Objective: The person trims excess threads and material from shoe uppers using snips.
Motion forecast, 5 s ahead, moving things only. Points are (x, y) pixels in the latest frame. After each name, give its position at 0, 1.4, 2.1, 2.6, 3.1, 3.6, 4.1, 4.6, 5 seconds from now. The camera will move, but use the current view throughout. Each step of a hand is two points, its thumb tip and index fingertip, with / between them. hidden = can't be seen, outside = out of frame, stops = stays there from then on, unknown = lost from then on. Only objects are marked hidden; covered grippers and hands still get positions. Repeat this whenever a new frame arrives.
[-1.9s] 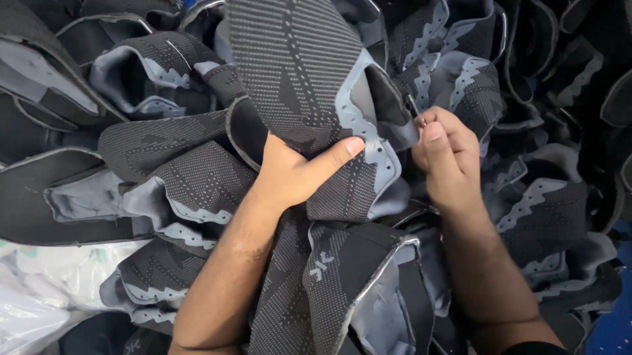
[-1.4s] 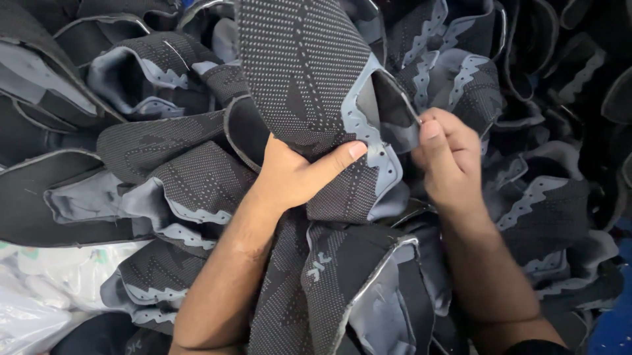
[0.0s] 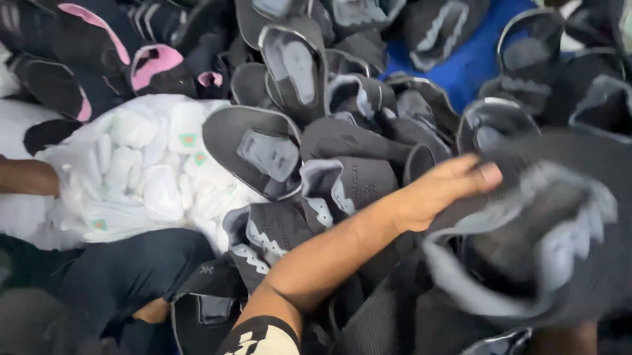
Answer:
black knit shoe upper with grey trim: (497, 126) (498, 145) (507, 123) (526, 167) (481, 137) (497, 150) (487, 144) (502, 159) (499, 155)
red-handled thread snips: hidden (561, 235) (624, 237) (597, 258) (579, 225) (547, 216) (569, 221) (562, 214) (587, 232)
left hand: (492, 174)/(507, 175) (498, 174)/(467, 142) (502, 182)/(501, 155) (472, 153)/(509, 166) (508, 179)/(508, 162) (511, 186)/(507, 182) (506, 177)/(505, 156) (509, 191)/(502, 159) (506, 189)/(506, 166)
right hand: outside/(611, 244) (546, 223)/(534, 225) (617, 219)/(606, 194) (557, 231)/(562, 233) (614, 241)/(588, 223) (536, 220)/(546, 220) (564, 230)/(551, 228) (552, 220)/(560, 219) (615, 250)/(586, 244)

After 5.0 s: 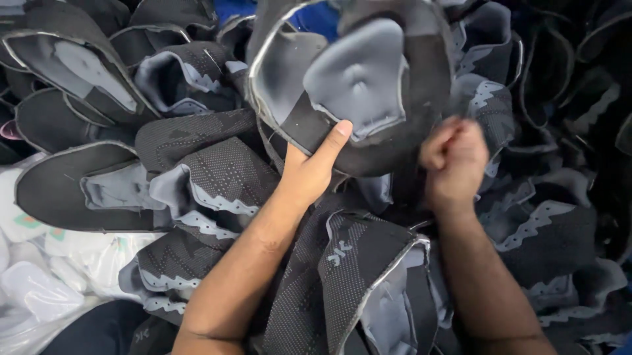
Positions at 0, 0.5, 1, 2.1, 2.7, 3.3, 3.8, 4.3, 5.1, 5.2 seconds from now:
black knit shoe upper with grey trim: (351, 81) (383, 78) (396, 71) (349, 96) (376, 92) (380, 104) (382, 110) (398, 111) (387, 112) (389, 111)
red-handled thread snips: (438, 129) (474, 136) (485, 137) (447, 138) (395, 136) (414, 142) (442, 129) (429, 134) (410, 141) (411, 141)
left hand: (346, 127)/(338, 100) (357, 120)/(345, 89) (309, 107)/(309, 70) (306, 113)/(331, 87) (335, 127)/(332, 106) (333, 133)/(325, 110) (340, 134)/(333, 116) (355, 148)/(343, 113) (345, 131)/(351, 126) (346, 140)/(336, 119)
right hand: (466, 135)/(444, 139) (444, 126)/(443, 112) (452, 130)/(464, 123) (418, 139)/(426, 140) (383, 144)/(400, 142) (401, 148)/(412, 146) (448, 141)/(428, 148) (393, 147)/(398, 142) (393, 147)/(411, 141) (394, 148)/(414, 147)

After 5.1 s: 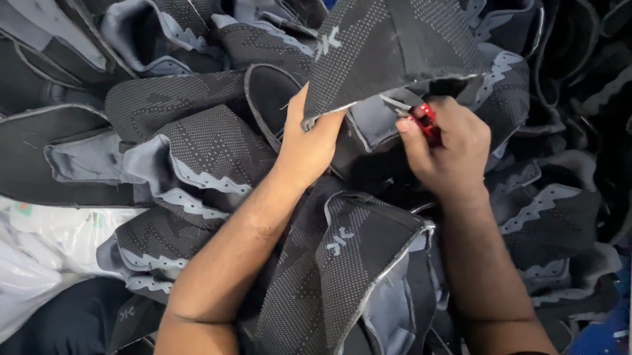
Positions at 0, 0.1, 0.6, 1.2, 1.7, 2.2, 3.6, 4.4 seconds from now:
black knit shoe upper with grey trim: (395, 79) (396, 78) (374, 80) (372, 88) (448, 67) (481, 75) (353, 63) (360, 66)
red-handled thread snips: (420, 114) (420, 115) (412, 110) (486, 101) (548, 100) (559, 157) (454, 90) (437, 109)
left hand: (345, 100)/(352, 94) (345, 110)/(335, 84) (324, 75)/(339, 74) (317, 73)/(324, 55) (350, 115)/(346, 50) (396, 180)/(400, 77) (334, 86)/(324, 52) (327, 78)/(327, 47)
right hand: (400, 121)/(421, 115) (401, 122)/(423, 122) (398, 123)/(415, 124) (455, 98)/(472, 65) (502, 90)/(494, 60) (512, 130)/(514, 83) (442, 99)/(454, 104) (412, 117)/(449, 114)

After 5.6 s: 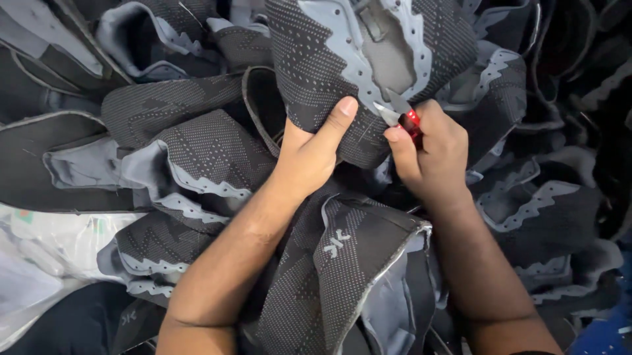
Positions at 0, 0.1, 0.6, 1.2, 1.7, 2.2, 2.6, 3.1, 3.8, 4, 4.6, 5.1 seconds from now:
black knit shoe upper with grey trim: (370, 71) (366, 71) (361, 63) (395, 89) (396, 90) (365, 93) (343, 79) (348, 88) (352, 87) (356, 87) (370, 90) (354, 89)
red-handled thread snips: (405, 118) (403, 118) (409, 121) (517, 97) (514, 100) (445, 105) (420, 104) (416, 113) (428, 107) (431, 103) (433, 111) (435, 108)
left hand: (348, 104)/(353, 78) (346, 105)/(350, 76) (338, 96)/(336, 64) (338, 111)/(346, 76) (329, 90)/(342, 59) (311, 93)/(353, 84) (293, 82)/(322, 59) (297, 88)/(332, 72) (312, 96)/(331, 70) (317, 99)/(332, 72) (336, 113)/(349, 86) (308, 95)/(328, 72)
right hand: (387, 128)/(410, 130) (394, 128)/(408, 134) (409, 141)/(426, 131) (474, 99)/(472, 74) (475, 102)/(474, 75) (407, 108)/(401, 93) (413, 108)/(426, 110) (404, 120)/(417, 121) (429, 119)/(431, 116) (423, 112)/(424, 111) (418, 114)/(437, 112) (418, 116)/(440, 111)

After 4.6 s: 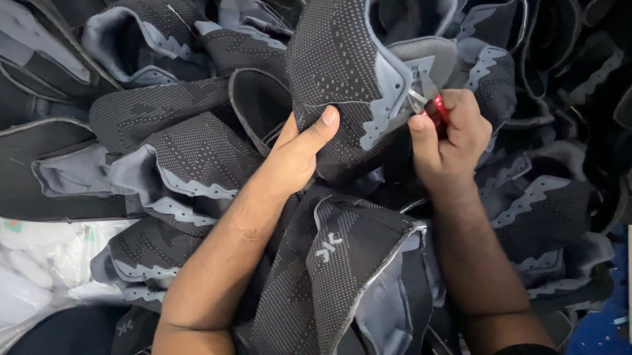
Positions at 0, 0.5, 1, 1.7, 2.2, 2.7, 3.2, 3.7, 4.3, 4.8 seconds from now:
black knit shoe upper with grey trim: (365, 87) (348, 86) (356, 91) (351, 90) (356, 91) (356, 92) (357, 93) (361, 95) (347, 86) (362, 97)
red-handled thread snips: (430, 106) (431, 104) (434, 110) (444, 111) (441, 112) (442, 109) (442, 108) (437, 115) (452, 100) (424, 118)
left hand: (330, 111)/(344, 83) (301, 93)/(322, 69) (307, 93)/(329, 71) (308, 95)/(324, 69) (312, 97)/(332, 72) (314, 99)/(330, 75) (315, 99)/(333, 75) (317, 101)/(335, 77) (303, 92)/(324, 70) (316, 102)/(338, 80)
right hand: (414, 110)/(433, 107) (414, 112)/(436, 107) (411, 118)/(441, 110) (423, 115)/(453, 106) (411, 116)/(448, 106) (417, 115)/(451, 111) (420, 116)/(449, 114) (418, 126)/(445, 120) (456, 108)/(452, 122) (407, 126)/(428, 130)

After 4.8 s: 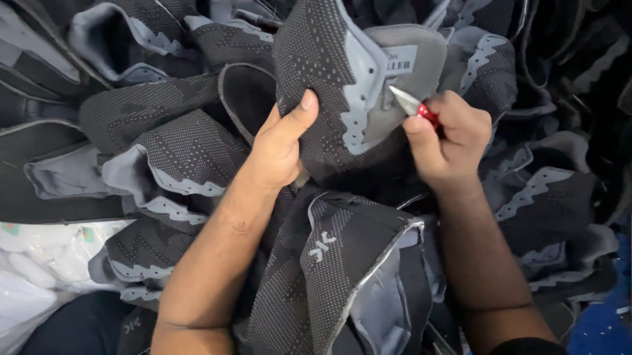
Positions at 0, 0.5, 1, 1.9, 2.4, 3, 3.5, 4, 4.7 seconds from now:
black knit shoe upper with grey trim: (355, 91) (335, 84) (347, 93) (340, 88) (350, 91) (355, 81) (375, 92) (364, 92) (376, 95)
red-handled thread snips: (420, 110) (419, 107) (424, 110) (417, 106) (422, 108) (460, 100) (495, 93) (488, 105) (432, 108)
left hand: (307, 97)/(331, 74) (286, 87)/(298, 52) (292, 91)/(317, 65) (294, 92)/(313, 61) (302, 93)/(325, 75) (314, 99)/(334, 74) (313, 84)/(339, 72) (300, 82)/(334, 71) (346, 123)/(364, 99)
right hand: (403, 120)/(424, 123) (400, 116)/(420, 114) (397, 125)/(415, 123) (401, 114)/(417, 121) (403, 117)/(423, 127) (407, 129)/(408, 131) (452, 92)/(443, 92) (453, 100)/(438, 109) (410, 106)/(408, 116)

